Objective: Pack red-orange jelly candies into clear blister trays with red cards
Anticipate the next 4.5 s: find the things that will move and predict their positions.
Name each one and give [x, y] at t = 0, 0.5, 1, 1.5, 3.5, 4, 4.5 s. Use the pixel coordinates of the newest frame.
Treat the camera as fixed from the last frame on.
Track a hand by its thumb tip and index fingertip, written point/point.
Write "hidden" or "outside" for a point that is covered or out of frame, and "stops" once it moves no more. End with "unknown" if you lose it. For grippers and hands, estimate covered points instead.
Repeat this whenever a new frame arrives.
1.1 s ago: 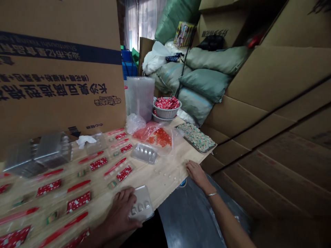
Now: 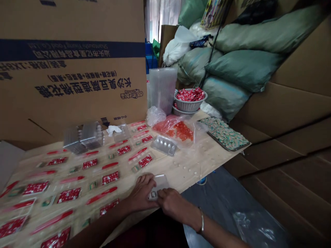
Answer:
clear blister tray: [158, 187] [159, 192] [159, 212] [151, 211] hidden hidden [132, 160]
small stack of clear blister trays: [164, 145] [164, 145] [164, 145] [164, 145] [159, 139] [183, 93] [191, 97]
left hand: [159, 209]/[156, 188] [152, 216]/[149, 183] unknown
right hand: [160, 207]/[160, 206] [174, 194]/[172, 198] [181, 192]/[178, 196] [157, 188]/[153, 185] [167, 148]/[162, 142] [187, 93]/[187, 90] [125, 181]/[130, 178]

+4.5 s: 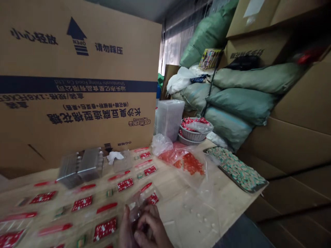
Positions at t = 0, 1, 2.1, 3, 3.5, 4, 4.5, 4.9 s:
clear blister tray: [139, 205] [143, 232] [145, 219] [148, 235] outside outside outside outside
clear blister tray: hidden hidden hidden hidden hidden hidden [167, 212] [174, 187]
left hand: [129, 204]/[143, 203] [144, 223]/[139, 205] [137, 202]/[149, 209] [141, 219]/[151, 224] [143, 227]/[151, 229] unknown
right hand: [130, 245]/[135, 236] outside/[135, 235] [143, 233]/[144, 241] outside outside outside [184, 235]/[173, 216] [202, 213]/[188, 204]

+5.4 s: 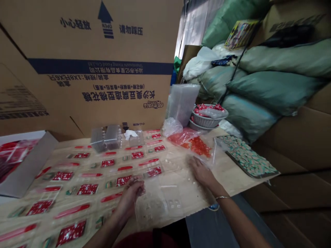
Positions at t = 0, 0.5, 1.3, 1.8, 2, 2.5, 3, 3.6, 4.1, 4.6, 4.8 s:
clear blister tray: [155, 205] [164, 202] [166, 191] [154, 205] stops
clear blister tray: hidden [174, 194] [177, 165] [174, 166] stops
handful of red-orange jelly candies: hidden hidden hidden hidden [197, 137] [144, 180] [135, 187] stops
left hand: [145, 182]/[142, 180] [169, 181]/[167, 180] [168, 179]/[167, 167] [166, 179]/[166, 166] [159, 176]/[160, 170] [143, 187]/[145, 182] [136, 186]/[140, 188] [155, 184]/[156, 182] [146, 201]/[155, 195] [138, 188]/[144, 189] [140, 187]/[146, 187]
right hand: [195, 168]/[189, 162] [184, 185]/[180, 186] [187, 159]/[184, 156] unknown

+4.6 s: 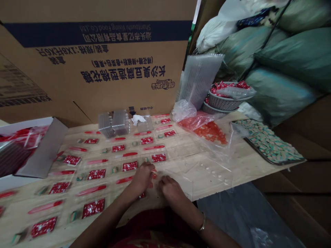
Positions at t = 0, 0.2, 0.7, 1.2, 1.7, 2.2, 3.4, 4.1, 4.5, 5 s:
red-orange jelly candy: hidden hidden [168, 180] [169, 182] [169, 186] [169, 189] [174, 192] stops
red-orange jelly candy: hidden hidden hidden hidden hidden hidden [167, 177] [172, 185] [174, 189] hidden
left hand: [149, 172]/[155, 173] [152, 171]/[157, 171] [166, 180]/[168, 176] [168, 182]/[166, 172] [163, 185]/[166, 188] [145, 175]/[151, 178] [170, 181]/[167, 172] [164, 188]/[167, 191] [144, 177]/[149, 180] [165, 183]/[164, 180]
right hand: [161, 188]/[158, 186] [163, 186]/[159, 180] [166, 178]/[169, 178] [169, 182]/[167, 179] [173, 191]/[169, 191] [172, 190]/[169, 191] [170, 184]/[168, 179] [176, 194]/[172, 194] [175, 193]/[173, 191] [163, 179]/[162, 179]

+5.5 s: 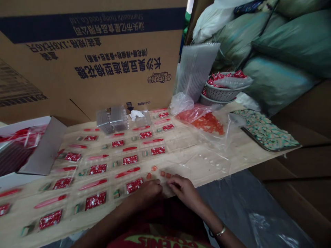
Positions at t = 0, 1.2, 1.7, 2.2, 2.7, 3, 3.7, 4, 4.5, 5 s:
red-orange jelly candy: hidden [165, 177] [169, 175] [169, 176] [173, 178] [175, 178] [180, 180] [178, 183] [177, 184] [170, 175]
right hand: [171, 185]/[168, 187] [166, 179]/[166, 177] [167, 177]/[171, 177] [169, 178]/[170, 176] [185, 174]/[184, 175] [185, 184]/[181, 186] [181, 180]/[178, 180] [181, 185]/[178, 181] [179, 184]/[178, 185] [184, 179]/[182, 180]

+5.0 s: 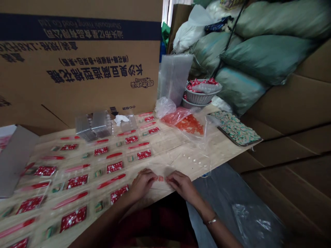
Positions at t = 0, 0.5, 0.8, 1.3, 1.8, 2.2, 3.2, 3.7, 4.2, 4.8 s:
red-orange jelly candy: [156, 178] hidden hidden hidden hidden hidden hidden hidden hidden [149, 177]
red-orange jelly candy: hidden hidden [159, 179] [172, 181] [175, 176] [172, 180] hidden hidden hidden [171, 179]
left hand: [155, 180]/[159, 182] [131, 181]/[137, 182] [151, 186]/[154, 185] [159, 181]/[164, 183] [159, 180]/[164, 182] [159, 181]/[164, 183] [156, 171]/[152, 169] [157, 174]/[158, 173] [157, 163]/[155, 163] [152, 149]/[155, 150]
right hand: [169, 181]/[168, 183] [166, 182]/[166, 183] [163, 183]/[162, 185] [174, 183]/[173, 184] [176, 179]/[175, 180] [174, 183]/[172, 184] [153, 173]/[154, 173] [157, 174]/[161, 173] [155, 166]/[155, 163] [159, 144]/[158, 146]

